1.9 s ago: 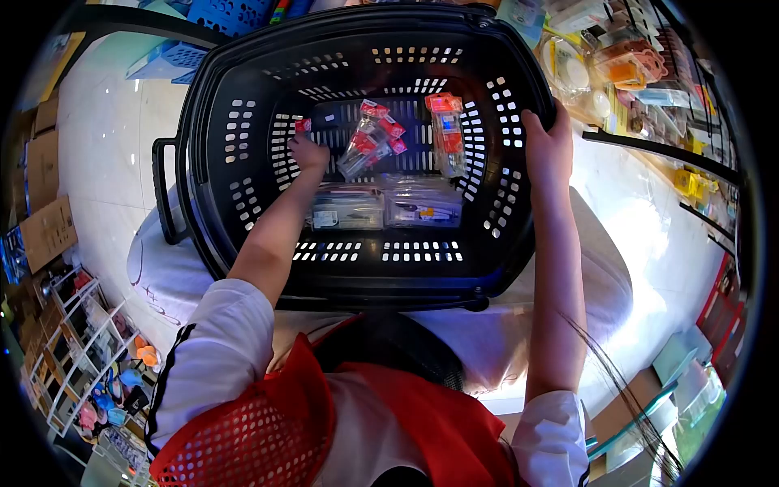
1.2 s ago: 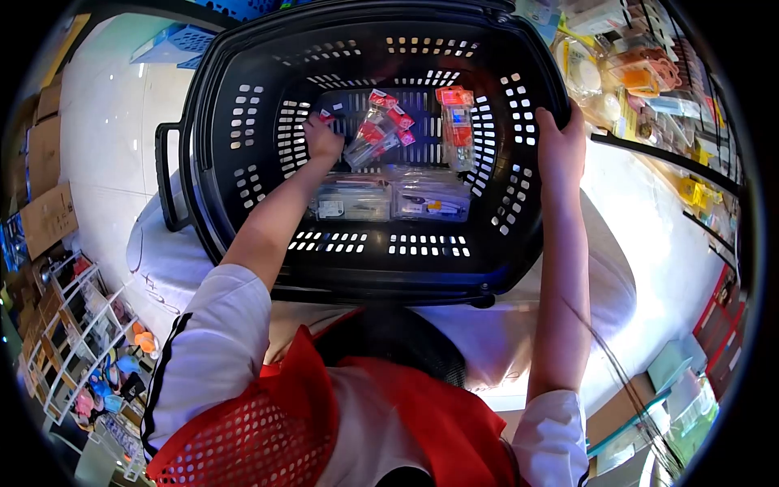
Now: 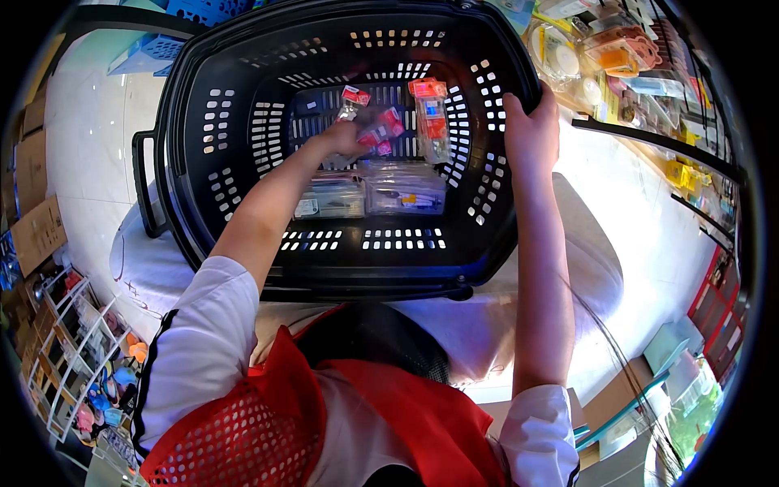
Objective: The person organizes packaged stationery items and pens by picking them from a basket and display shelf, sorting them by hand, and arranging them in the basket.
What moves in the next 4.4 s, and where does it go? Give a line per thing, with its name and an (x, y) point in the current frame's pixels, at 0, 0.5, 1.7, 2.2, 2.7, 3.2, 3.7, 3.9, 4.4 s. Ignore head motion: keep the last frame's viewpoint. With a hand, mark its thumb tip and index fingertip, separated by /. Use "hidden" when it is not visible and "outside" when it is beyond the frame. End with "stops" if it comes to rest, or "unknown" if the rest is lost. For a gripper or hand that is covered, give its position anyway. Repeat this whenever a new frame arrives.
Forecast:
bunch of red-topped stationery packs: (369, 134) (366, 142) (365, 120) (383, 133) (361, 116) (267, 159) (332, 117) (297, 99) (421, 91)
left hand: (369, 154)/(361, 139) (358, 165)/(360, 145) (376, 132)/(357, 117) (389, 149)/(383, 139) (357, 127)/(363, 117) (228, 216)/(261, 184) (352, 213)/(321, 130) (276, 186)/(265, 128) (258, 151)/(266, 121)
right hand: (509, 96)/(541, 86) (510, 100)/(544, 90) (508, 101)/(546, 89) (506, 102)/(546, 90) (427, 101)/(499, 75) (485, 128)/(412, 115) (419, 126)/(389, 124) (515, 99)/(515, 52) (431, 127)/(397, 105)

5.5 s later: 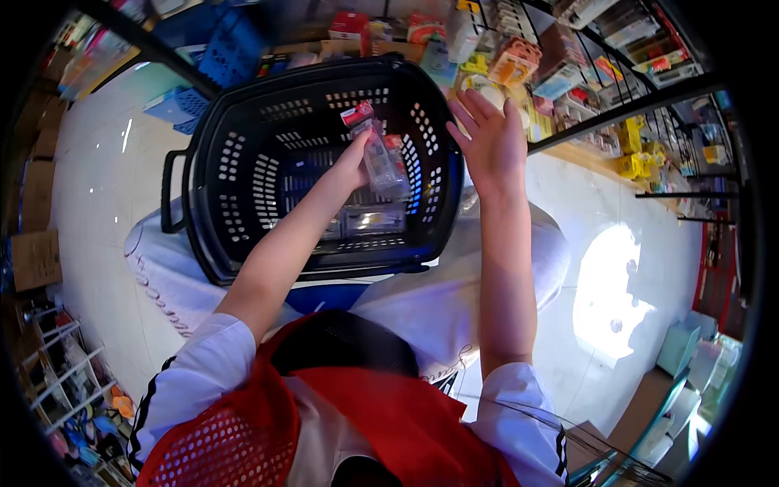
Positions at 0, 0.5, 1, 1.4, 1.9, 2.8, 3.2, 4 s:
left hand: (368, 127)/(390, 135) (397, 149)/(400, 154) (380, 149)/(412, 155) (385, 152)/(418, 158) (377, 135)/(402, 149) (468, 50)/(461, 25) (466, 47)/(454, 26) (473, 65)/(468, 37)
right hand: (507, 100)/(465, 91) (493, 106)/(459, 98) (460, 105)/(460, 114) (444, 144)/(459, 145) (435, 131)/(449, 135) (457, 30)/(480, 21) (457, 41)/(476, 31) (459, 49)/(476, 32)

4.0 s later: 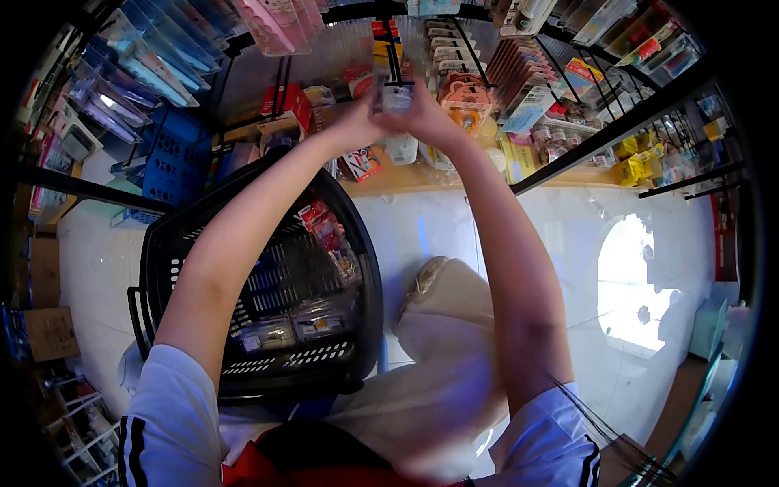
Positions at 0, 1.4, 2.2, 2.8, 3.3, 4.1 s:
clear plastic stationery cases: (397, 110) (210, 316) (201, 326) (267, 278) (258, 283) (262, 295)
left hand: (403, 132)/(393, 91) (186, 298)/(194, 284) (177, 297)/(199, 286) (142, 282)/(134, 263) (153, 279)/(141, 259) (155, 281)/(145, 259)
right hand: (375, 121)/(400, 82) (203, 326)/(206, 311) (175, 336)/(186, 307) (257, 275)/(260, 274) (249, 268)/(270, 266) (256, 305)/(270, 300)

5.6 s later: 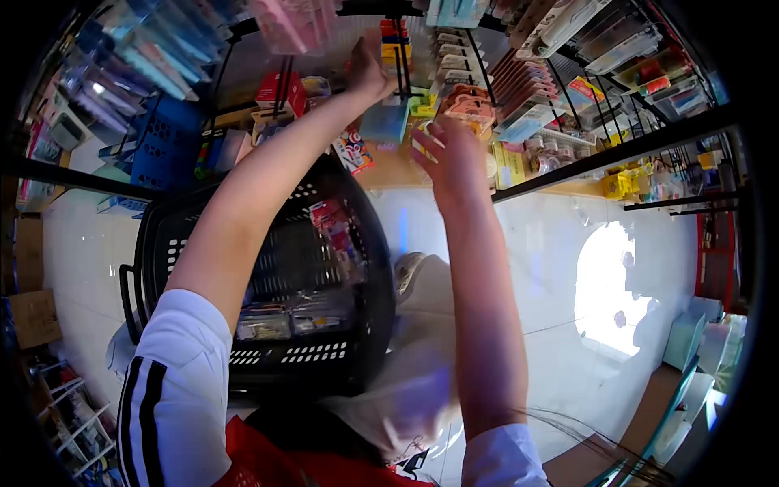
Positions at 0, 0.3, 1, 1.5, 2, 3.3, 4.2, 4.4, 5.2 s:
bunch of red- and blue-topped clear packs: (394, 43) (395, 54) (393, 139) (401, 209) (274, 319) (159, 305) (180, 296) (184, 296) (125, 273)
yellow-topped clear pack: (397, 63) (395, 67) (392, 146) (400, 211) (274, 307) (251, 231) (193, 290) (189, 271) (212, 280)
blue-topped clear pack: hidden hidden hidden hidden hidden (194, 312) hidden hidden (282, 260)
left hand: (407, 70)/(370, 40) (411, 56)/(391, 19) (417, 98)/(403, 91) (414, 160)/(400, 158) (266, 260)/(253, 262) (158, 319)/(177, 278) (194, 306)/(202, 285) (193, 309)/(204, 280) (124, 274)/(144, 257)
right hand: (443, 117)/(435, 116) (429, 97)/(421, 97) (432, 114)/(421, 111) (402, 142)/(421, 115) (267, 369)/(295, 235) (238, 227)/(232, 228) (187, 292)/(185, 289) (187, 272)/(182, 271) (290, 270)/(294, 265)

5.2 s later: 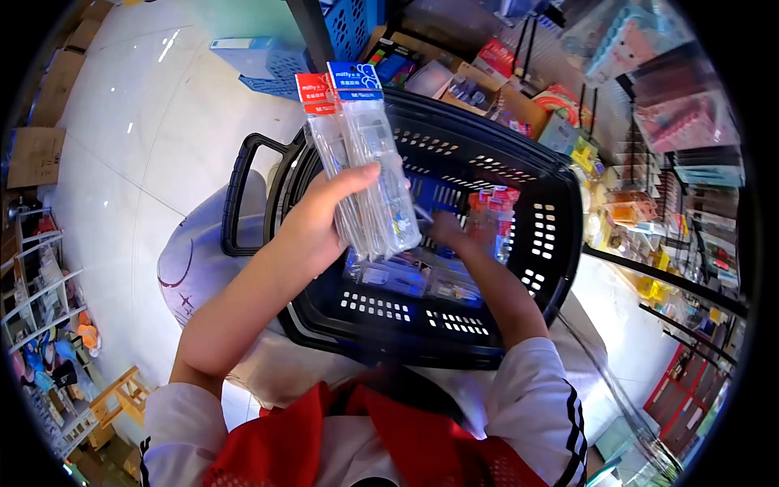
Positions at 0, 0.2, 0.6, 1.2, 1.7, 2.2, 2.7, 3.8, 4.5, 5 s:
bunch of red- and blue-topped clear packs: (362, 164) (343, 162) (429, 242) (400, 249) (416, 261) (399, 217) (403, 256) (416, 224) (386, 190) (403, 238)
yellow-topped clear pack: (469, 238) (462, 240) (501, 423) (508, 344) (519, 375) (537, 329) (492, 322) (602, 399) (567, 272) (514, 271)
blue-topped clear pack: (421, 214) (443, 208) (509, 352) (513, 286) (488, 323) (518, 290) (452, 293) (587, 417) (557, 286) (505, 281)
left hand: (371, 167)/(393, 157) (349, 155)/(381, 149) (430, 273)/(456, 246) (412, 274)/(441, 241) (410, 282)/(451, 260) (407, 248)/(432, 212) (427, 294)/(448, 248) (415, 255)/(444, 220) (399, 211)/(423, 179) (422, 261)/(449, 227)
right hand: (427, 228)/(429, 224) (449, 245)/(449, 226) (488, 373)/(498, 375) (531, 328)/(520, 285) (515, 362)/(504, 336) (486, 330)/(489, 308) (444, 329)/(447, 317) (646, 379)/(622, 366) (592, 264)/(554, 234) (549, 253)/(530, 225)

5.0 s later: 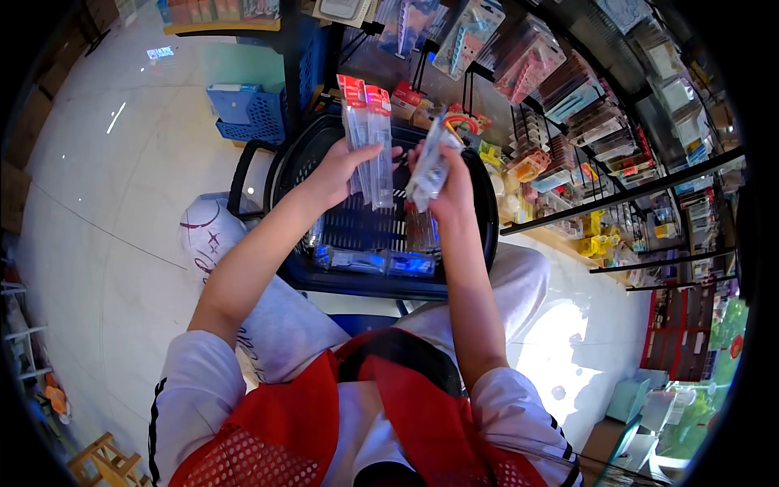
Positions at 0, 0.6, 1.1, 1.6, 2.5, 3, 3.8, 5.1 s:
black plastic shopping basket: (381, 211) (381, 211) (381, 211) (381, 211) (381, 211) (381, 211) (381, 211) (366, 167)
bunch of red- and blue-topped clear packs: (369, 142) (370, 145) (381, 159) (385, 161) (371, 165) (362, 157) (372, 159) (345, 200)
yellow-topped clear pack: (431, 164) (426, 167) (406, 175) (409, 172) (362, 168) (349, 159) (364, 159) (343, 198)
left hand: (380, 144)/(389, 138) (374, 143)/(387, 141) (372, 145)/(382, 154) (368, 146)/(380, 146) (358, 140)/(392, 140) (331, 127)/(373, 126) (360, 137)/(386, 144) (304, 147)/(302, 122)
right hand: (442, 144)/(430, 139) (412, 159)/(414, 149) (389, 170)/(388, 153) (392, 171)/(393, 152) (367, 170)/(375, 135) (362, 212)/(385, 151) (382, 187)/(406, 153) (339, 205)/(340, 195)

